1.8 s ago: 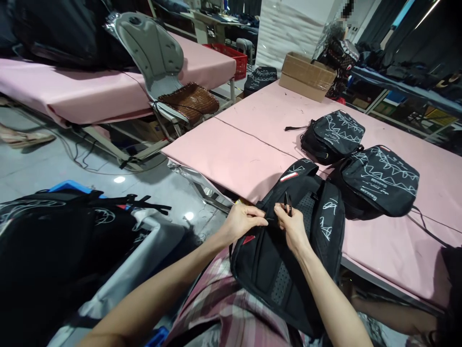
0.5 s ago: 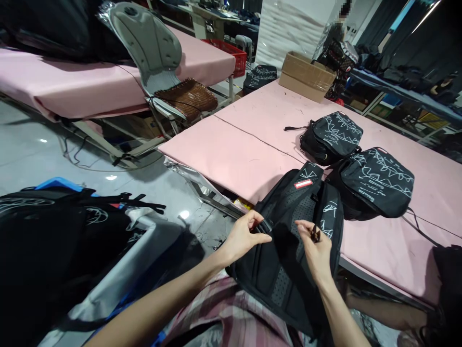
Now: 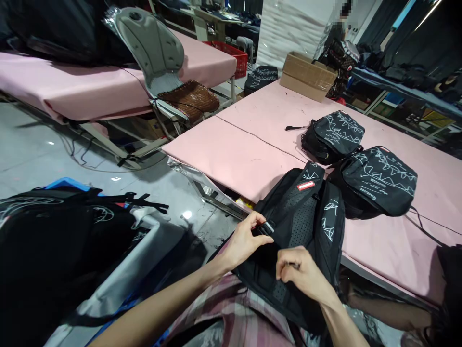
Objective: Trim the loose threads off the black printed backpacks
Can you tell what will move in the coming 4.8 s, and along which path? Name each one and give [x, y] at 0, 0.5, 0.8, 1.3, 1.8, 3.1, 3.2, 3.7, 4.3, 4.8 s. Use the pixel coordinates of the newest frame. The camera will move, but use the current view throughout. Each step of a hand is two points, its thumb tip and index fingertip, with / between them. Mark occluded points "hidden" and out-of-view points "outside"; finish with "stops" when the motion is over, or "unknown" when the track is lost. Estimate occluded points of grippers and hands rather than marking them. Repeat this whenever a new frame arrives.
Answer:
black printed backpack: [292, 249] [292, 249] [291, 250] [292, 255] [292, 249] [294, 248] [296, 248] [293, 245] [287, 241] [287, 241]
small black thread snips: [295, 265] [293, 228] [291, 229] [273, 239] [297, 241] [303, 238] [303, 232] [275, 211] [266, 209] [273, 208]
left hand: [270, 238]/[264, 226] [272, 228]/[271, 226] [263, 219]/[261, 226] [266, 223]/[261, 232] [264, 244]/[267, 238] [259, 192]/[258, 202] [265, 193]/[266, 203] [265, 193]/[268, 203] [263, 196]/[265, 205] [266, 197]/[266, 209]
right hand: [277, 254]/[277, 267] [279, 223]/[285, 238] [284, 237]/[290, 226] [277, 241]/[277, 243] [295, 247]/[295, 241] [300, 241]/[300, 235] [298, 235]/[298, 229] [276, 214]/[276, 211] [267, 212]/[268, 209] [261, 211]/[267, 214]

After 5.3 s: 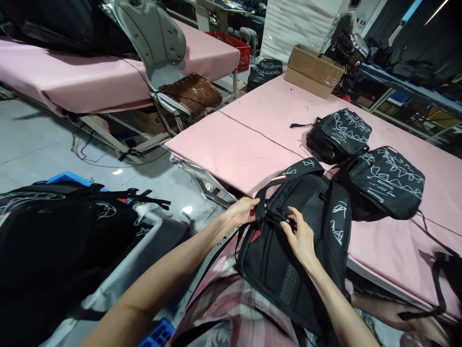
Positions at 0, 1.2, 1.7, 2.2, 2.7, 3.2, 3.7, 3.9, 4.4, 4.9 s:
black printed backpack: [296, 247] [296, 246] [297, 249] [299, 252] [304, 250] [325, 253] [331, 254] [315, 244] [306, 228] [321, 245]
small black thread snips: [287, 220] [266, 216] [284, 220] [277, 228] [299, 220] [321, 213] [308, 203] [306, 212] [313, 226] [317, 240]
left hand: [262, 200]/[265, 204] [263, 203]/[264, 206] [267, 199]/[261, 212] [276, 210]/[262, 223] [290, 231]/[284, 216] [275, 249]/[274, 235] [88, 276]/[73, 235] [271, 231]/[271, 203] [289, 228]/[298, 207] [310, 249]/[318, 223]
right hand: [283, 222]/[285, 213] [273, 218]/[268, 215] [290, 224]/[285, 221] [281, 232]/[276, 231] [287, 221]/[289, 215] [312, 217]/[304, 223] [300, 204]/[298, 213] [297, 211]/[302, 220] [315, 231]/[314, 225] [326, 249]/[321, 242]

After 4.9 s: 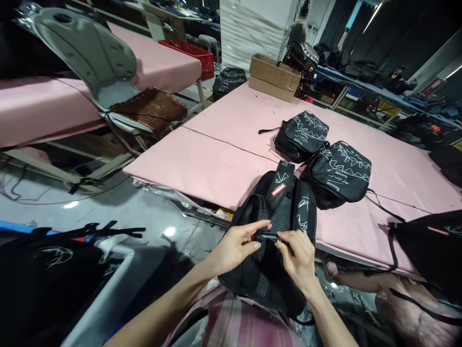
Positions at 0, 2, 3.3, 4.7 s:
small black thread snips: [273, 237] [331, 264] [320, 258] [319, 260]
right hand: [280, 243]/[276, 238] [323, 260]/[320, 258] [319, 259]/[317, 254] [318, 261]/[316, 255]

